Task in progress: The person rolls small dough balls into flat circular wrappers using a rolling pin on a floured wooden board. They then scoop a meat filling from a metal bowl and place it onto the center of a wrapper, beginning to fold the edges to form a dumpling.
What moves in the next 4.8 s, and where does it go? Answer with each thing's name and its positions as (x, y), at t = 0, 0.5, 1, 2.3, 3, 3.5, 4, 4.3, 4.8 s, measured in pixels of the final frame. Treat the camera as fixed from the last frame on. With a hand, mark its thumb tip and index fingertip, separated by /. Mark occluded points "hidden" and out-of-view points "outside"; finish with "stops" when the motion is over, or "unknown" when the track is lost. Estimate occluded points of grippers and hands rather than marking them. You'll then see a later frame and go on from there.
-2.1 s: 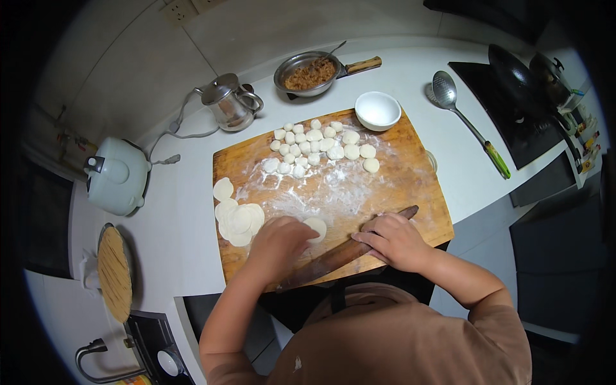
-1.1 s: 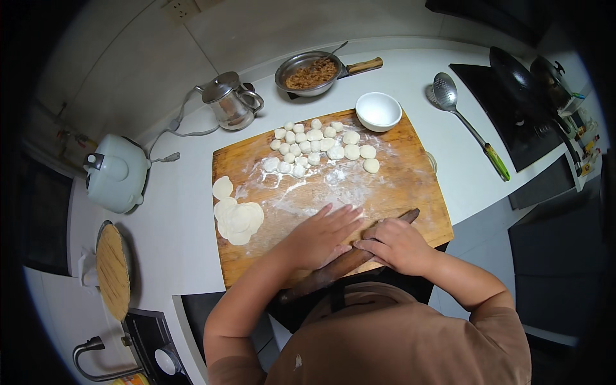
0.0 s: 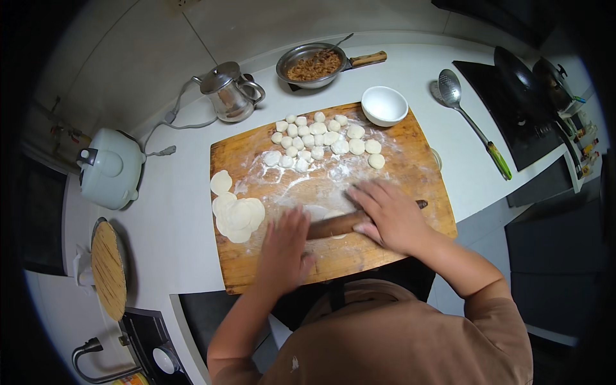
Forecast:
wooden rolling pin: (345, 224) (345, 234) (340, 237) (332, 246) (331, 245) (337, 243) (345, 261) stops
flat dough wrapper: (336, 229) (336, 229) (336, 229) (336, 229) (336, 229) (336, 229) (324, 234) (301, 234) (273, 222)
left hand: (313, 255)/(304, 214) (310, 275)/(303, 233) (305, 263)/(302, 226) (299, 261)/(292, 221) (301, 271)/(292, 230) (307, 261)/(304, 227) (317, 226)/(311, 221) (293, 226)/(290, 223) (293, 178)/(287, 171)
right hand: (360, 225)/(356, 190) (360, 253)/(352, 211) (358, 263)/(352, 218) (347, 262)/(338, 221) (350, 263)/(342, 220) (363, 259)/(358, 217) (369, 262)/(356, 246) stops

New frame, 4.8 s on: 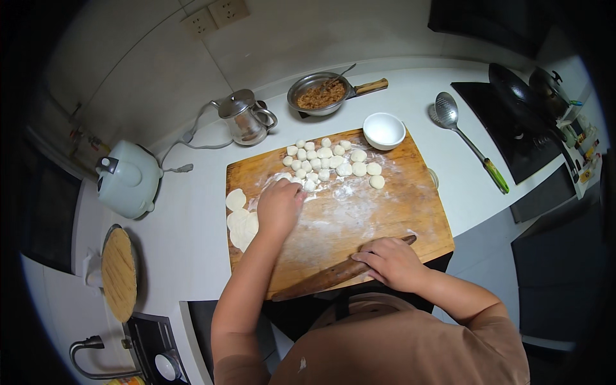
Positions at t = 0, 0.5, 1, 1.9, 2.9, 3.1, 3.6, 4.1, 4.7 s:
wooden rolling pin: (346, 270) (347, 269) (362, 258) (356, 244) (358, 240) (358, 244) (358, 248) (364, 251) (355, 246)
flat dough wrapper: (281, 234) (260, 224) stops
dough piece: (359, 168) (359, 168) (359, 170) (343, 230) (344, 239) (345, 250) (318, 213) (353, 181) (339, 234)
left hand: (303, 197)/(297, 190) (321, 183)/(320, 172) (349, 182)/(353, 165) (316, 268)/(316, 235) (345, 245)/(346, 228) (337, 250)/(335, 243) (308, 229)/(307, 206) (351, 212)/(349, 182) (323, 271)/(321, 236)
right hand: (369, 273)/(356, 256) (367, 274)/(355, 256) (383, 263)/(374, 245) (382, 248)/(374, 228) (374, 249)/(363, 232) (374, 248)/(361, 236) (379, 248)/(367, 238) (383, 251)/(371, 241) (371, 250)/(362, 227)

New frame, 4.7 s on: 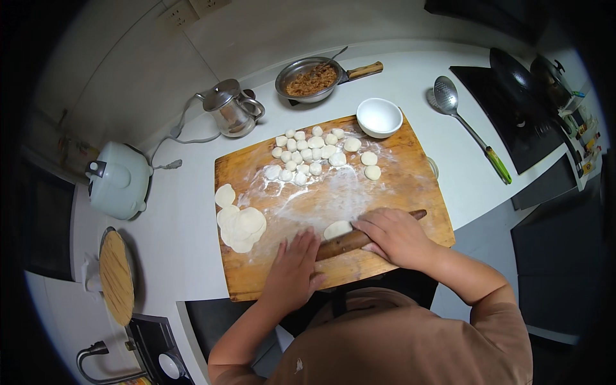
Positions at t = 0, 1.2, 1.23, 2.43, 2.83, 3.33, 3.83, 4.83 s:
wooden rolling pin: (350, 241) (342, 222) (341, 216) (331, 234) (335, 255) (344, 261) (342, 260) (350, 258)
dough piece: (338, 231) (338, 231) (338, 231) (338, 231) (338, 231) (327, 248) (234, 172) (234, 172)
left hand: (318, 267)/(314, 231) (315, 236)/(304, 196) (315, 225)/(303, 186) (294, 244)/(282, 210) (308, 268)/(299, 237) (331, 238)/(329, 228) (230, 164)/(227, 157) (305, 224)/(308, 204)
right hand: (367, 246)/(357, 221) (357, 221)/(359, 181) (355, 210)/(359, 171) (339, 227)/(331, 196) (358, 269)/(346, 232) (366, 265)/(348, 248) (367, 261)/(351, 248) (375, 254)/(358, 244)

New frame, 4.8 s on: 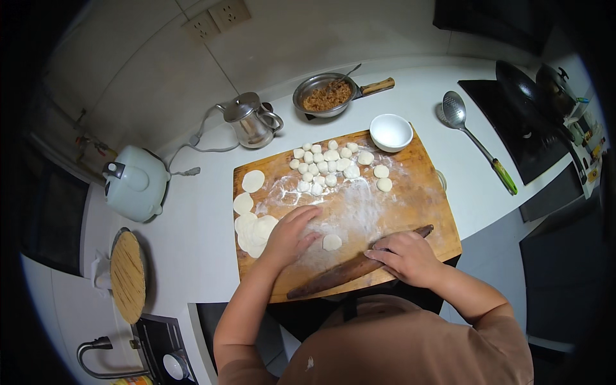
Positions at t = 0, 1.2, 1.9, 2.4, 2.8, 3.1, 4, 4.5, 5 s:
wooden rolling pin: (361, 266) (337, 238) (346, 254) (350, 272) (356, 271) (359, 273) (359, 253) (361, 246) (363, 271)
dough piece: (332, 242) (332, 242) (329, 240) (331, 248) (329, 226) (359, 236) (352, 238) (352, 238) (349, 250)
left hand: (319, 233)/(322, 214) (308, 256)/(293, 219) (321, 255)/(318, 233) (322, 245)/(321, 236) (327, 252)/(328, 217) (345, 264)/(366, 237) (328, 284)/(324, 247) (330, 269)/(335, 236) (335, 263)/(341, 243)
right hand: (385, 262)/(369, 252) (342, 233)/(338, 197) (358, 270)/(349, 229) (369, 273)/(353, 262) (375, 271)/(357, 260) (379, 273)/(362, 264) (374, 273)/(366, 233) (381, 262)/(380, 222) (386, 274)/(370, 261)

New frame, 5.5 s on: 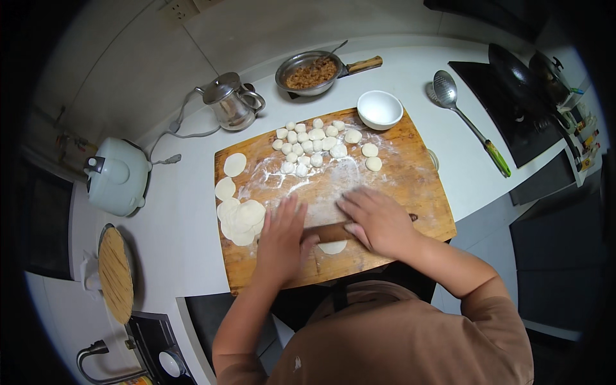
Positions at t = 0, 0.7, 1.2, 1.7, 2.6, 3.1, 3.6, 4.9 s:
wooden rolling pin: (337, 232) (328, 223) (344, 259) (344, 262) (349, 252) (348, 254) (351, 255) (324, 220)
dough piece: (332, 243) (332, 243) (332, 243) (316, 233) (231, 177) stops
dough piece: (288, 167) (288, 167) (288, 167) (288, 167) (288, 169) (309, 203) hidden (313, 216)
left hand: (309, 239)/(302, 204) (294, 232)/(282, 199) (315, 239)/(312, 220) (306, 222)/(304, 220) (290, 177)/(282, 174) (318, 204)/(308, 163) (346, 224)/(358, 191) (302, 269)/(283, 230)
right hand: (350, 227)/(345, 199) (335, 215)/(330, 178) (370, 269)/(358, 242) (376, 259)/(362, 244) (380, 253)/(367, 235) (377, 254)/(363, 237) (378, 250)/(362, 238) (338, 223)/(326, 186)

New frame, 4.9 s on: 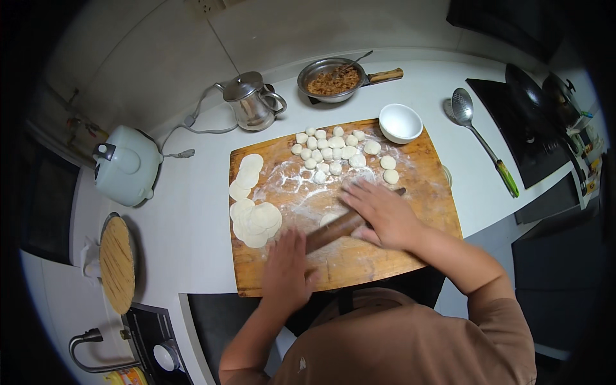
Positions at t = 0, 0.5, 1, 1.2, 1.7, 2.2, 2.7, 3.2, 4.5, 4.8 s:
wooden rolling pin: (339, 227) (337, 225) (354, 251) (360, 252) (359, 234) (354, 242) (352, 241) (356, 269) (322, 236) (346, 258)
dough piece: (330, 221) (330, 221) (336, 227) (338, 229) (351, 229) (351, 229) (351, 229) (343, 243) (335, 245) (335, 245)
left hand: (312, 273)/(297, 233) (302, 254)/(292, 223) (327, 230)/(320, 224) (339, 234)/(337, 226) (327, 260)/(322, 222) (321, 275)/(309, 236) (316, 254)/(319, 224) (320, 258)/(330, 240) (295, 259)/(275, 228) (315, 301)/(309, 264)
right hand: (353, 231)/(345, 193) (354, 233)/(344, 196) (376, 247)/(362, 237) (384, 250)/(370, 239) (376, 234)/(368, 203) (370, 255)/(362, 217) (372, 257)/(368, 219) (383, 271)/(365, 257) (326, 228)/(311, 191) (366, 278)/(353, 236)

